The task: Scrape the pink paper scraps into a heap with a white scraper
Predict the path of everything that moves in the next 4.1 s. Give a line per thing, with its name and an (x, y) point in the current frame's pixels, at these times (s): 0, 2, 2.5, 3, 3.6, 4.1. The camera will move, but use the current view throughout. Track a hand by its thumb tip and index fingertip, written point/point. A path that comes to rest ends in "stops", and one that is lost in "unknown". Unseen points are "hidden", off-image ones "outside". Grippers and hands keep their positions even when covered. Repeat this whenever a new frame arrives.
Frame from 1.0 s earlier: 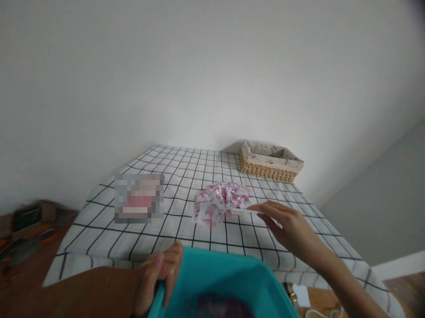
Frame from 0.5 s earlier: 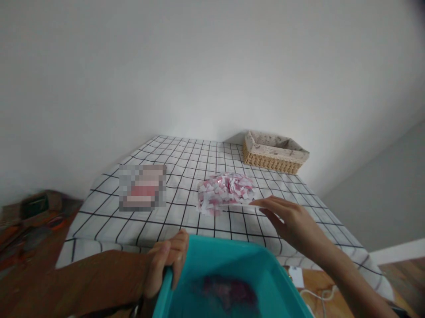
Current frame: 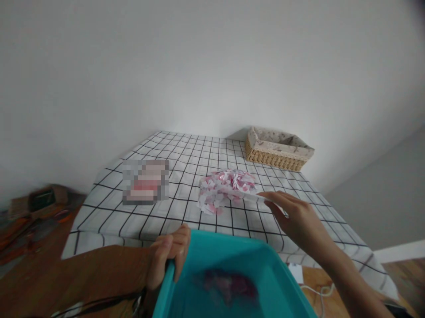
white plastic scraper: (256, 198) (253, 199) (255, 205) (253, 205) (258, 220) (269, 242)
teal plastic tub: (231, 278) hidden (232, 258) (228, 274) (228, 274) (230, 281)
right hand: (268, 203)/(256, 200) (264, 200)/(265, 195) (266, 206)/(261, 204) (262, 210)/(258, 207) (269, 221)/(263, 219) (278, 237)/(271, 236)

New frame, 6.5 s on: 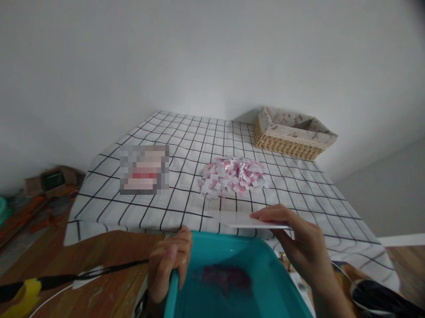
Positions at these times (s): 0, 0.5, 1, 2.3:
white plastic scraper: (251, 221) (286, 202) (284, 203) (280, 212)
teal plastic tub: (232, 279) (230, 272) (233, 265) (237, 267)
right hand: (269, 224)/(260, 223) (299, 211)/(299, 210) (295, 208)/(293, 208) (295, 218)/(287, 214)

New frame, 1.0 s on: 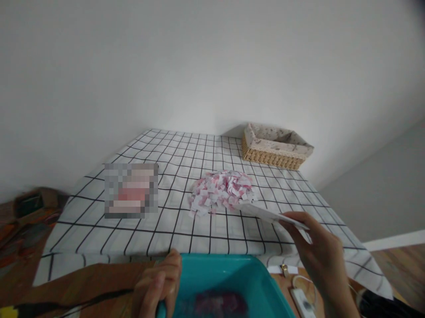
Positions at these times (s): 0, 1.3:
white plastic scraper: (272, 216) (268, 226)
right hand: (282, 221)/(281, 220) (282, 232)/(275, 228)

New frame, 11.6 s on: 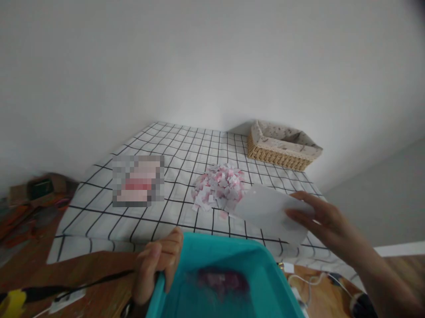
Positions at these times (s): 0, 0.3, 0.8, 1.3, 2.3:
white plastic scraper: (272, 213) (262, 205) (262, 226) (270, 228) (294, 235)
teal plastic tub: (222, 280) (222, 273) (223, 275) (210, 275) (215, 281)
left hand: (159, 243)/(164, 296) (158, 243)/(162, 296) (159, 244)/(162, 298) (147, 239)/(145, 298) (156, 233)/(159, 287)
right hand: (284, 212)/(282, 207) (275, 208)/(273, 205) (270, 214)/(268, 215) unknown

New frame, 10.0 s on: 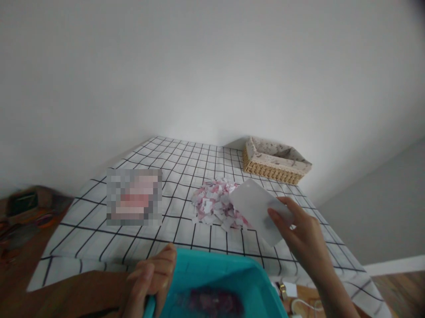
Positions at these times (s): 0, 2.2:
white plastic scraper: (260, 210) (298, 257)
pink and white paper scraps: (216, 203) (226, 204)
right hand: (269, 210)/(269, 207) (311, 246)/(308, 243)

